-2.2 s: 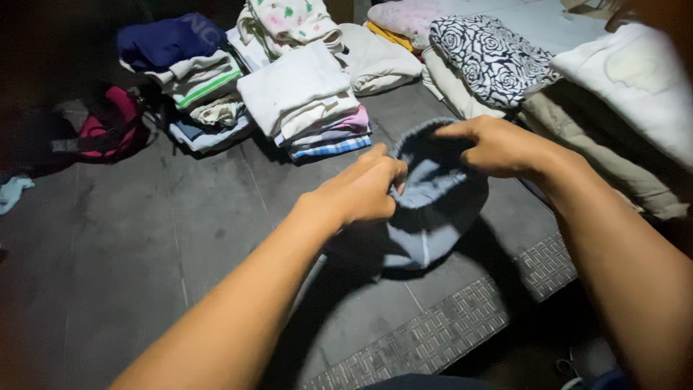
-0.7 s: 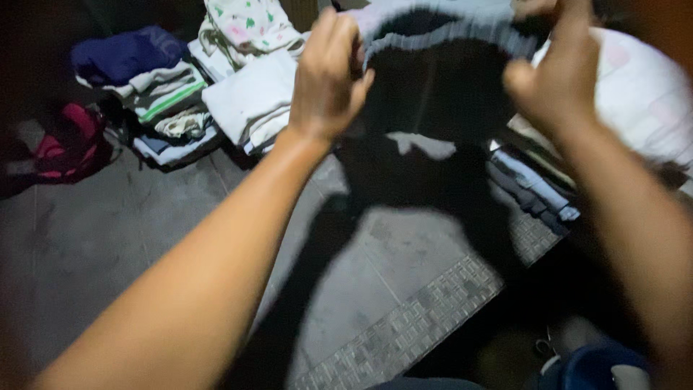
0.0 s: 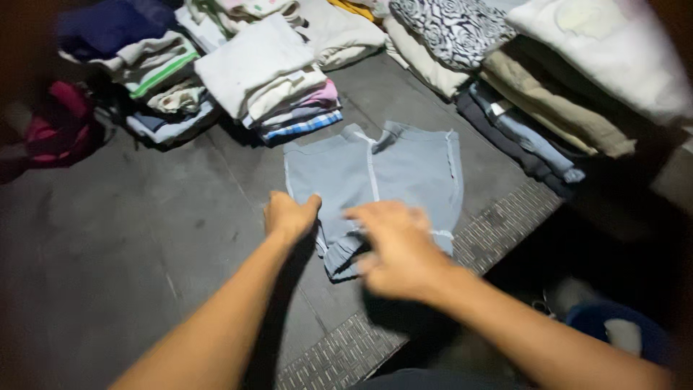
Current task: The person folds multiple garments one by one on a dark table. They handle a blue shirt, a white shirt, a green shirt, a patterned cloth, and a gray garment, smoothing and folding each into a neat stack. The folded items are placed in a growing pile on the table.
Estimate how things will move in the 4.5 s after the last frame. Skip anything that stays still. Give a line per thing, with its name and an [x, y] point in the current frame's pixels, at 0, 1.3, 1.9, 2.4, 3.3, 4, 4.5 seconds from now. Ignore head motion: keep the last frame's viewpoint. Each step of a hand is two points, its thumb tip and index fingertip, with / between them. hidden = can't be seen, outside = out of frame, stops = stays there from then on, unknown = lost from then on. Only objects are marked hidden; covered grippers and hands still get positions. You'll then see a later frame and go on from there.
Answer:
gray shorts: [374, 190] [399, 192] [413, 176] [367, 139] [225, 27] [245, 31] [245, 31]
left hand: [315, 199]/[286, 202] [414, 219]/[410, 209] [393, 175]/[353, 165] [336, 148]/[343, 141] [153, 229]/[166, 224] outside outside
right hand: [367, 272]/[353, 225] [439, 263]/[414, 235] [441, 157]/[475, 155] [399, 143]/[374, 138] [274, 23]/outside [99, 96]/[86, 90] outside

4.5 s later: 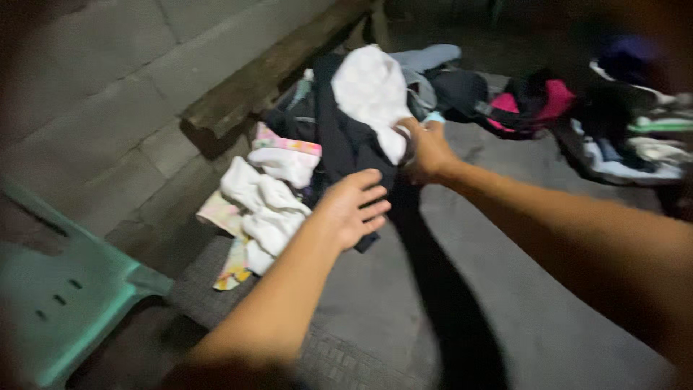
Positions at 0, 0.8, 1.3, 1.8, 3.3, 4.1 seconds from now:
white checkered shorts with yellow-green trim: [371, 95] outside outside outside outside outside
left hand: [376, 173]/[376, 170] [563, 294]/[541, 202] outside/[675, 301] [633, 376]/[553, 298] outside outside
right hand: [410, 166]/[402, 132] outside outside outside outside outside

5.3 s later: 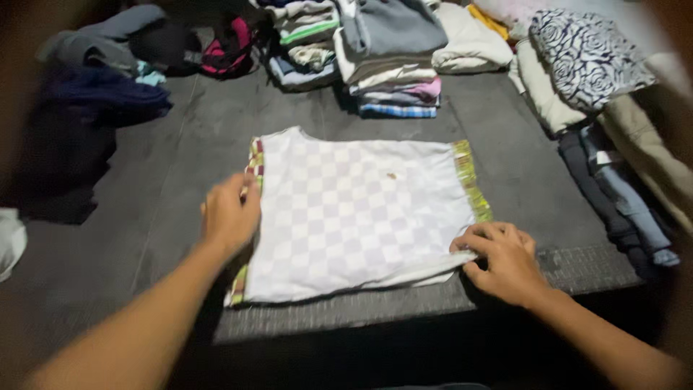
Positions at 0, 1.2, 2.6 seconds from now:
white checkered shorts with yellow-green trim: [357, 217] [346, 228] [415, 225]
left hand: [257, 187]/[255, 183] [261, 200]/[256, 205] [423, 132]/[409, 130]
right hand: [469, 268]/[453, 249] [455, 261]/[437, 241] [465, 232]/[457, 229]

